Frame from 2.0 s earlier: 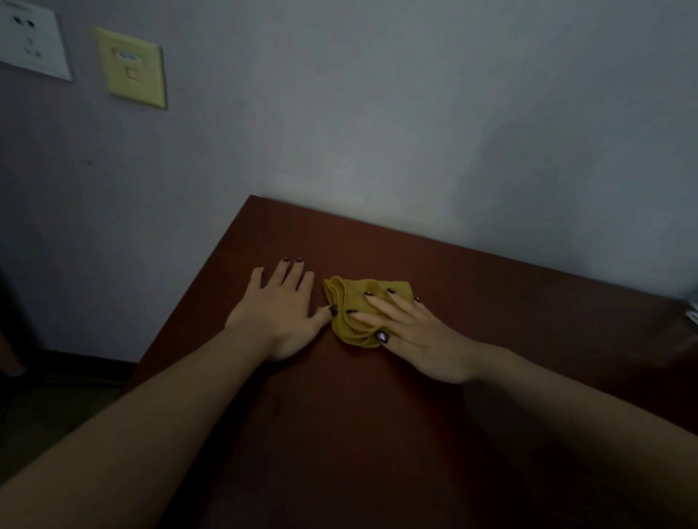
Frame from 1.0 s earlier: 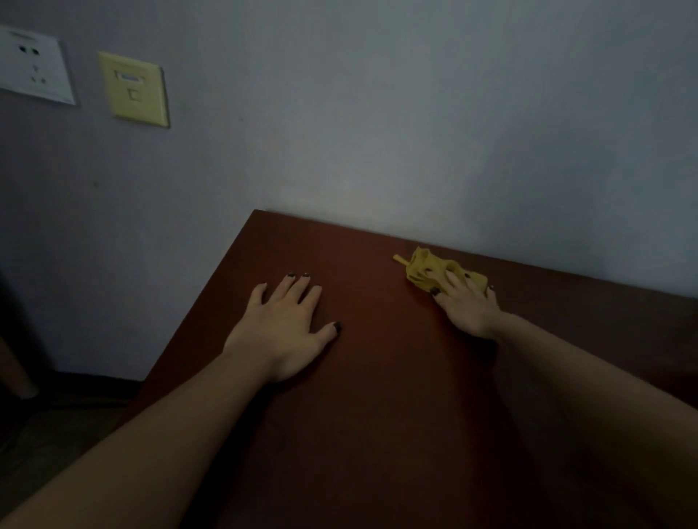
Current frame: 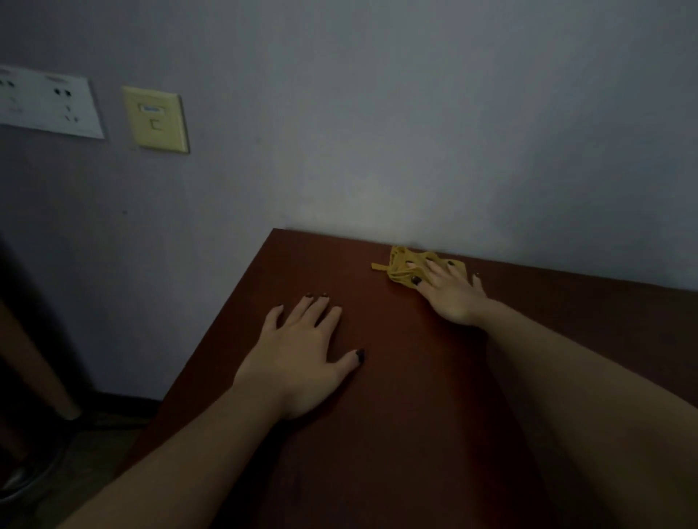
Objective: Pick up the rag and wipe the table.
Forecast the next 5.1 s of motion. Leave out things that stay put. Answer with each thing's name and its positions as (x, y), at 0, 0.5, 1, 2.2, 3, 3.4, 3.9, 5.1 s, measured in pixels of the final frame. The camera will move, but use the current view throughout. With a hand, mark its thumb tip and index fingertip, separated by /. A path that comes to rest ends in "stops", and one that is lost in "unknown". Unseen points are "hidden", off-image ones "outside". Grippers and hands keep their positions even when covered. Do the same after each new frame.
yellow cloth rag: (423, 268) (487, 329) (484, 425) outside (496, 371) outside (524, 416) (558, 485)
left hand: (360, 345)/(340, 294) (379, 354)/(387, 303) (455, 472)/(423, 374) (439, 454)/(419, 382) (436, 439)/(426, 373) (436, 448)/(424, 379) (445, 453)/(424, 380) (474, 501)/(443, 413)
right hand: (413, 278)/(409, 260) (477, 354)/(465, 318) (472, 466)/(447, 425) outside (452, 399)/(448, 349) outside/(484, 517) (507, 444)/(489, 386) outside/(525, 455)

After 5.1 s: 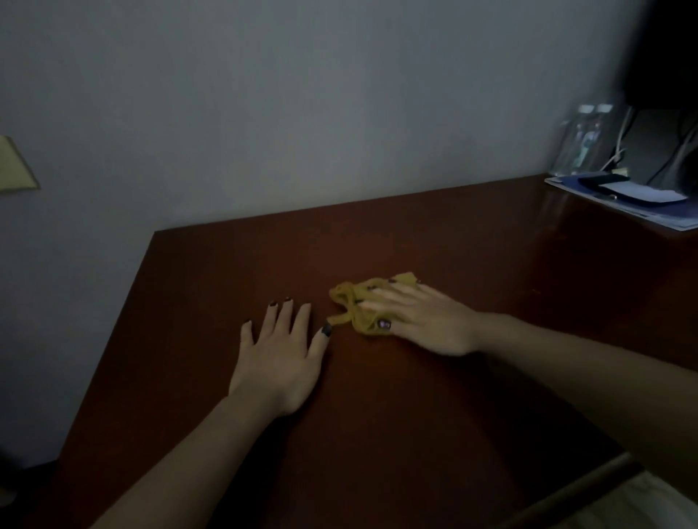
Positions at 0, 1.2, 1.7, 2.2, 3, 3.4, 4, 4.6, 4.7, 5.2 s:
yellow cloth rag: (374, 302) (400, 344) (397, 285) (406, 281) (419, 275) (426, 347) (417, 340) (446, 279) (450, 293) (457, 400)
left hand: (324, 323)/(306, 294) (346, 339)/(329, 294) (336, 324)/(324, 297) (357, 355)/(337, 310) (343, 332)/(335, 304) (343, 337)/(336, 305) (340, 340)/(333, 303) (339, 333)/(335, 301) (339, 332)/(335, 300) (330, 333)/(330, 298)
right hand: (378, 324)/(360, 298) (405, 379)/(378, 341) (383, 312)/(374, 282) unknown

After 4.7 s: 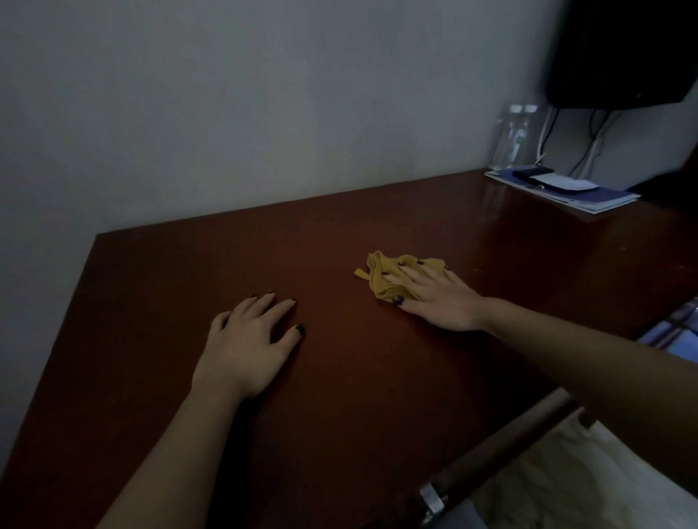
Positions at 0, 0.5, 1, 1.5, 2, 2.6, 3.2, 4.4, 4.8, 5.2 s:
yellow cloth rag: (401, 277) (408, 364) (339, 254) (341, 280) (370, 359) (381, 202) (354, 300) (371, 241) (365, 222) (364, 234)
left hand: (300, 319)/(295, 290) (291, 320)/(290, 288) (291, 315)/(290, 286) (289, 311)/(281, 277) (285, 310)/(277, 282) (291, 314)/(279, 283) (295, 310)/(289, 278) (291, 275)/(275, 253) stops
right hand: (394, 299)/(382, 271) (415, 422)/(375, 374) (319, 274)/(312, 254) (318, 313)/(314, 279) (348, 303)/(334, 285) (372, 198)/(398, 191) (339, 294)/(343, 260) (343, 249)/(339, 231) (337, 229)/(339, 213) (335, 246)/(327, 230)

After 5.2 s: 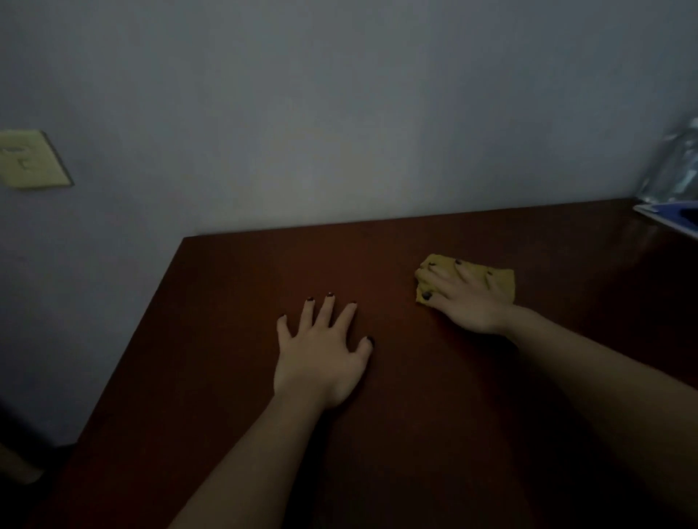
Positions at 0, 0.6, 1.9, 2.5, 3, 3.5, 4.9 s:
yellow cloth rag: (462, 282) (459, 281) (434, 278) (433, 229) (478, 264) (425, 273) (445, 248)
left hand: (369, 331)/(354, 294) (389, 291)/(365, 265) (385, 293)/(347, 265) (385, 292)/(349, 262) (384, 290)/(349, 263) (374, 288)/(347, 264) (374, 288)/(358, 262)
right hand: (423, 292)/(416, 268) (420, 292)/(418, 265) (399, 295)/(390, 269) (399, 238)/(402, 222) (446, 277)/(444, 253) (395, 285)/(383, 264) (432, 262)/(417, 245)

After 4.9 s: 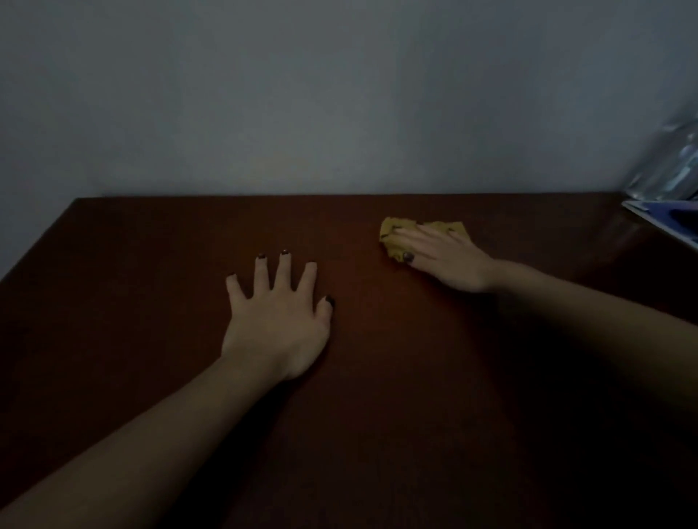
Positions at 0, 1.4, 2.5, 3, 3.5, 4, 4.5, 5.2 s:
yellow cloth rag: (422, 238) (459, 339) outside (527, 338) (578, 500) outside (579, 388) outside
left hand: (327, 288)/(310, 249) (386, 407)/(361, 321) (421, 464)/(393, 374) (424, 477)/(394, 375) (431, 480)/(400, 381) (432, 489)/(400, 383) (439, 485)/(407, 378) (434, 491)/(401, 384)
right hand: (405, 254)/(388, 231) (443, 373)/(411, 331) outside (490, 351)/(481, 312) outside/(507, 450) outside (535, 409)/(522, 355) outside

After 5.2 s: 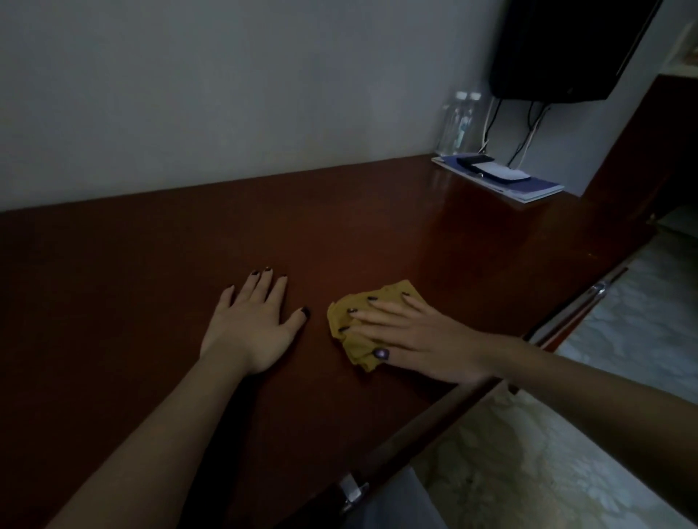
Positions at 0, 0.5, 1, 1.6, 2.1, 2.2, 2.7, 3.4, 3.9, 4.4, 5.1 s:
yellow cloth rag: (376, 321) (372, 238) (373, 314) (385, 331) (368, 296) (376, 307) (389, 232) (437, 346) (478, 272) (425, 311) (397, 243)
left hand: (305, 303)/(283, 266) (306, 297)/(287, 264) (300, 295)/(285, 262) (300, 294)/(286, 261) (300, 292)/(285, 260) (300, 292)/(285, 259) (299, 293)/(286, 259) (306, 298)/(311, 259) (325, 310)/(331, 276) (321, 308)/(315, 266) (319, 303)/(319, 267)
right hand: (374, 349)/(344, 323) (348, 247)/(347, 232) (357, 357)/(337, 313) (370, 299)/(369, 300) (387, 313)/(368, 300) (382, 345)/(347, 311) (374, 238)/(366, 227) (453, 370)/(417, 356) (460, 285)/(450, 266) (427, 332)/(398, 313) (385, 262)/(370, 241)

